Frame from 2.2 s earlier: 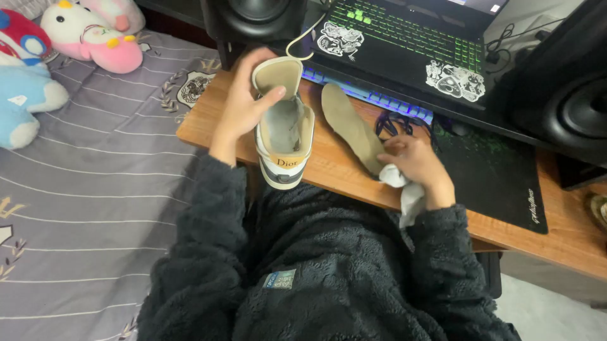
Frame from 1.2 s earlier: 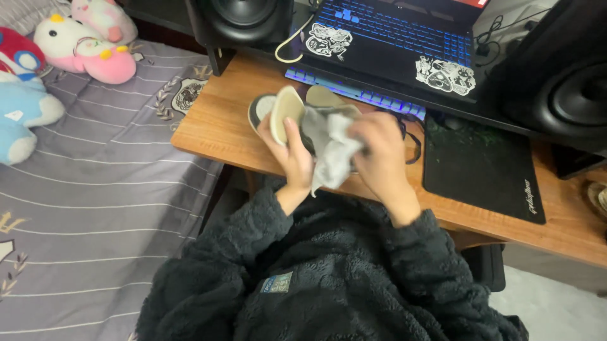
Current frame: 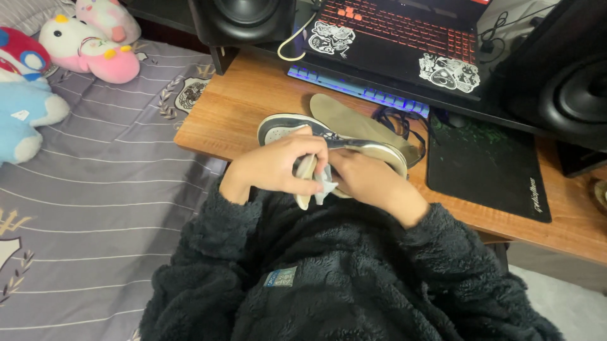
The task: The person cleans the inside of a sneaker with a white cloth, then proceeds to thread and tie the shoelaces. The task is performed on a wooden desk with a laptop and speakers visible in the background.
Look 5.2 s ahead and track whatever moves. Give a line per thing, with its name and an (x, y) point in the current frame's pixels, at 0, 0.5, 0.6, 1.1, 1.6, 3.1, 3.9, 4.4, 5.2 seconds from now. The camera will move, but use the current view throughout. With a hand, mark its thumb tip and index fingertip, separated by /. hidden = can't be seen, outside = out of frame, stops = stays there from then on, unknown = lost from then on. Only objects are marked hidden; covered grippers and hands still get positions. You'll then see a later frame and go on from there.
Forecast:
white cloth: (325, 180) (317, 180) (315, 179) (310, 168) (323, 165) hidden hidden hidden hidden
left hand: (323, 194)/(314, 173) (318, 198)/(323, 166) (314, 206)/(322, 159) (319, 186)/(319, 147) (322, 183)/(312, 148) (329, 174)/(315, 143) (329, 174)/(315, 146) (329, 172)/(315, 135) (339, 176)/(323, 139)
right hand: (333, 179)/(325, 162) (329, 182)/(321, 176) (329, 179)/(320, 175) (320, 164)/(320, 167) (350, 184)/(341, 177) (319, 165)/(316, 159) (321, 168)/(312, 163) (324, 160)/(318, 158) (332, 168)/(330, 168)

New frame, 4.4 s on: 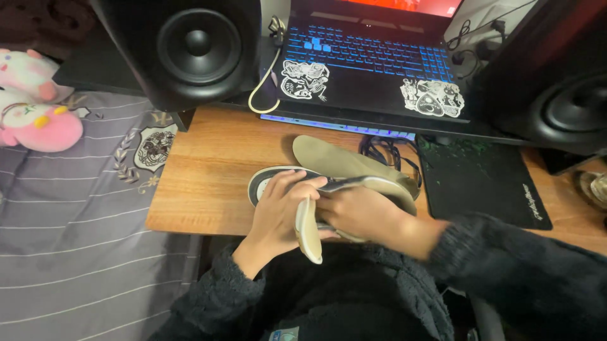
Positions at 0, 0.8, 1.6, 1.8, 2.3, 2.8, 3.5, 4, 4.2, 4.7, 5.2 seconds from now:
navy and white sneaker: (329, 197) (330, 197) (330, 206) (333, 207) (335, 213) (336, 206) (335, 209) (336, 201) stops
left hand: (337, 230)/(316, 196) (349, 234)/(327, 201) (337, 229)/(325, 221) (341, 239)/(328, 220) (333, 227)/(326, 224) (346, 239)/(330, 212) (334, 223)/(328, 214) (334, 231)/(321, 203) (335, 232)/(327, 203) (340, 234)/(330, 202) (337, 240)/(332, 204)
right hand: (326, 214)/(318, 210) (328, 207)/(326, 207) (323, 225)/(319, 222) (317, 228)/(316, 223) (339, 236)/(331, 222) (320, 211)/(319, 213) (336, 224)/(330, 219) (317, 204)/(319, 211) (332, 214)/(334, 215) (356, 211)/(353, 208) (331, 207)/(328, 205)

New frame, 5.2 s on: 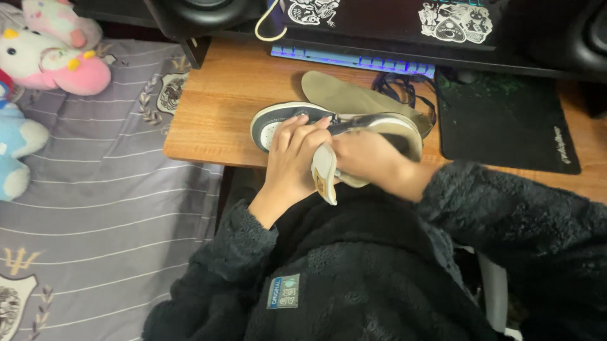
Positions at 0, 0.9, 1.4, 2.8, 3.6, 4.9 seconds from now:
left hand: (338, 179)/(331, 138) (347, 173)/(332, 134) (340, 179)/(329, 137) (329, 170)/(334, 142) (336, 176)/(336, 153) (335, 172)/(336, 154)
right hand: (336, 149)/(333, 148) (344, 145)/(343, 150) (337, 165)/(336, 158) (359, 170)/(340, 160) (325, 170)/(334, 166) (340, 162)/(345, 168)

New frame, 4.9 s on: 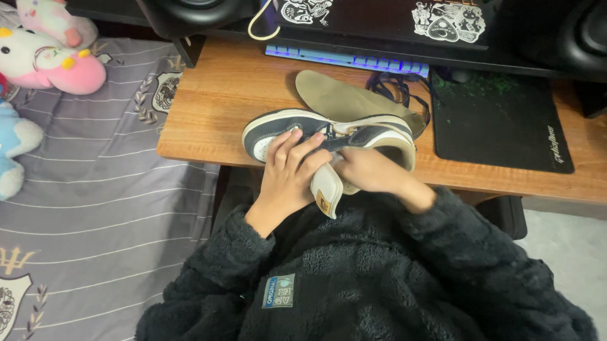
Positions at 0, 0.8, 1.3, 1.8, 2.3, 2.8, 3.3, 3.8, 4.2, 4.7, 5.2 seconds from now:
white cloth: hidden hidden (362, 154) (357, 162) (352, 168) (347, 174) hidden hidden hidden hidden hidden
right hand: (334, 161)/(340, 167) (327, 152)/(320, 143) (366, 157)/(370, 158) (312, 131)/(307, 127) (319, 170)/(326, 174) (343, 182)/(339, 163) (337, 162)/(332, 158) (370, 153)/(366, 155) (368, 154)/(362, 155) (325, 164)/(319, 158) (350, 160)/(346, 158)

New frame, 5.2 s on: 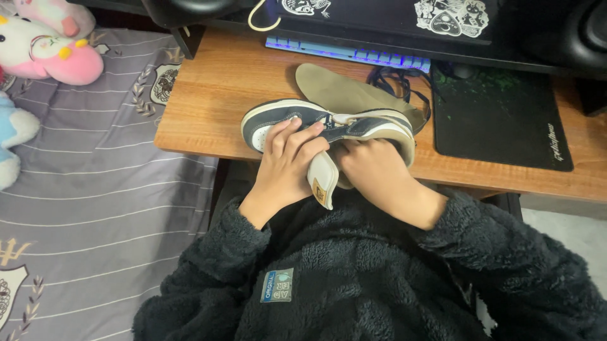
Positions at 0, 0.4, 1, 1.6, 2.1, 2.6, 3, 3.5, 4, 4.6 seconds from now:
navy and white sneaker: (328, 137) (329, 139) (329, 138) (334, 147) (324, 150) (319, 150) (350, 156) (351, 160) (354, 158) (352, 155)
white cloth: hidden hidden (381, 174) (516, 112) stops
olive insole: (357, 96) (357, 96) (357, 96) (357, 96) (359, 95) (367, 94) (432, 117) (394, 135) (374, 138) (377, 140)
left hand: (326, 171)/(327, 144) (326, 175)/(324, 143) (328, 166)/(334, 137) (339, 183)/(317, 136) (321, 176)/(297, 127) (323, 177)/(297, 125) (365, 164)/(346, 126) (358, 161)/(353, 105) (364, 164)/(354, 107) (370, 164)/(348, 105)
right hand: (348, 155)/(345, 153) (327, 155)/(322, 147) (398, 187)/(383, 170) (511, 148)/(554, 114) (347, 114)/(363, 73) (370, 131)/(377, 72) (472, 152)/(460, 80) (437, 163)/(412, 101) (403, 159)/(369, 113) (352, 160)/(341, 134)

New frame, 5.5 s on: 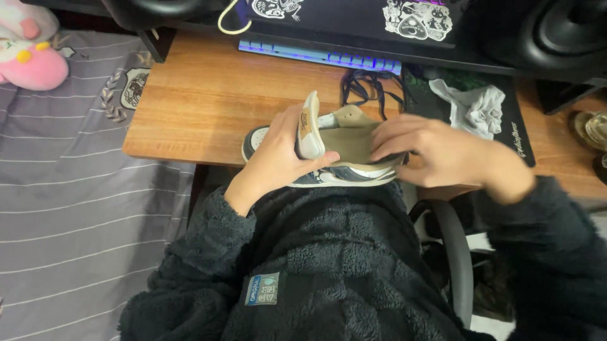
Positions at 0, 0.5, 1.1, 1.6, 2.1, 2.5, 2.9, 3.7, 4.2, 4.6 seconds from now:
navy and white sneaker: (324, 153) (324, 153) (325, 152) (326, 155) (322, 157) (298, 154) stops
left hand: (334, 157)/(314, 103) (339, 163)/(312, 111) (337, 162)/(312, 115) (339, 162)/(315, 122) (346, 200)/(309, 139) (310, 153)/(276, 128) (301, 143)/(277, 100) (296, 141)/(293, 103) (300, 142)/(314, 135) (308, 139)/(306, 137)
right hand: (397, 167)/(372, 162) (380, 181)/(379, 172) (380, 189)/(389, 168) (383, 182)/(390, 158) (361, 117)/(361, 121) (281, 92)/(286, 95) (316, 106)/(298, 87) (308, 126)/(310, 85) (322, 122)/(314, 89) (330, 115)/(316, 97)

